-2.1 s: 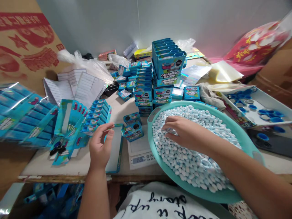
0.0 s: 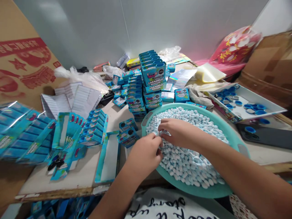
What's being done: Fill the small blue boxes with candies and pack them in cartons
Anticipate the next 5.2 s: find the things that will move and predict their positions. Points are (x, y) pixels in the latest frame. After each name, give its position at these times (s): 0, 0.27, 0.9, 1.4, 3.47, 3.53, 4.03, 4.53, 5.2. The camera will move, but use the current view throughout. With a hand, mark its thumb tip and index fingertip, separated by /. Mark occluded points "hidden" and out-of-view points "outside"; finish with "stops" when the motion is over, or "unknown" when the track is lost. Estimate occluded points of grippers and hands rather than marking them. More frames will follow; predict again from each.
left hand: (157, 150)/(161, 150) (158, 150)/(162, 149) (131, 134)/(134, 135) (131, 132)/(133, 132) (157, 138)/(158, 140) (157, 138)/(158, 139) (157, 136)/(160, 138) (130, 129)/(129, 129) (95, 133)/(91, 129)

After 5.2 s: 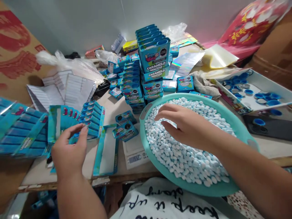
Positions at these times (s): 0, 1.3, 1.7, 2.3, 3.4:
small blue candy box: (125, 117) (125, 117) (109, 126) (101, 127) (101, 128)
small blue candy box: (125, 131) (125, 131) (103, 137) (103, 133) (125, 134)
left hand: (86, 129)/(83, 124) (104, 146)/(102, 139) (102, 147)/(104, 141) (102, 148)/(104, 141) (97, 111)/(100, 109)

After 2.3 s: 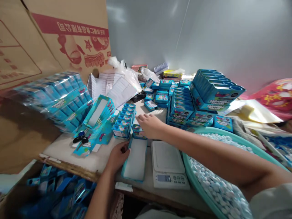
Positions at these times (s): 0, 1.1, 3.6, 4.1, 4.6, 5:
small blue candy box: (139, 134) (169, 145) stops
small blue candy box: hidden hidden hidden (161, 90) (188, 121) (242, 133)
left hand: (130, 149)/(131, 143) (150, 115)/(149, 113) unknown
right hand: (143, 133)/(138, 120) (232, 144)/(223, 132) unknown

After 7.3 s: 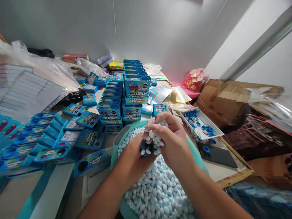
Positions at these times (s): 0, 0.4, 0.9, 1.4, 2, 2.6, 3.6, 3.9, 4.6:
small blue candy box: (148, 148) (149, 148) (148, 149) (149, 148) (152, 143) (146, 142) (147, 145) (145, 138) (140, 136)
handful of white and blue candies: (154, 137) (154, 135) (154, 140) (148, 146) hidden hidden hidden hidden hidden
left hand: (158, 149)/(158, 139) (160, 148)/(159, 136) (157, 149)/(156, 143) (159, 150)/(160, 142) (159, 150)/(156, 136) (155, 146)/(149, 133) (154, 148)/(154, 137) (153, 143)/(147, 132) (150, 141)/(142, 130)
right hand: (150, 125)/(156, 125) (156, 122)/(159, 127) (154, 125)/(157, 140) (148, 135)/(156, 155) (165, 138)/(144, 120) (154, 134)/(147, 136) (143, 142)/(140, 145) (160, 140)/(157, 136) (150, 164)/(146, 156)

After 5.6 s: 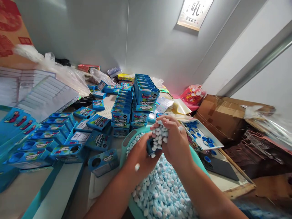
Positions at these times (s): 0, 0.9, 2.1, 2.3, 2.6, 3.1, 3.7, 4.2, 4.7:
right hand: (161, 120)/(159, 121) (158, 123)/(158, 131) (163, 135)/(164, 124) (142, 182)/(141, 187) outside outside outside (182, 134)/(182, 138) (168, 136)/(163, 138)

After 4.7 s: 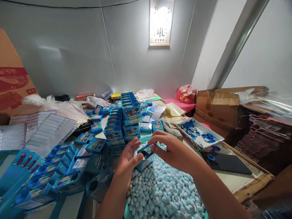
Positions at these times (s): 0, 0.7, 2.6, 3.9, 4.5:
left hand: (143, 152)/(138, 139) (144, 152)/(139, 146) (147, 154)/(135, 139) (152, 160)/(150, 146) (152, 160)/(150, 147)
right hand: (152, 144)/(148, 147) (146, 150)/(141, 152) (157, 157)/(159, 156) (144, 138)/(149, 144) (148, 133)/(155, 145)

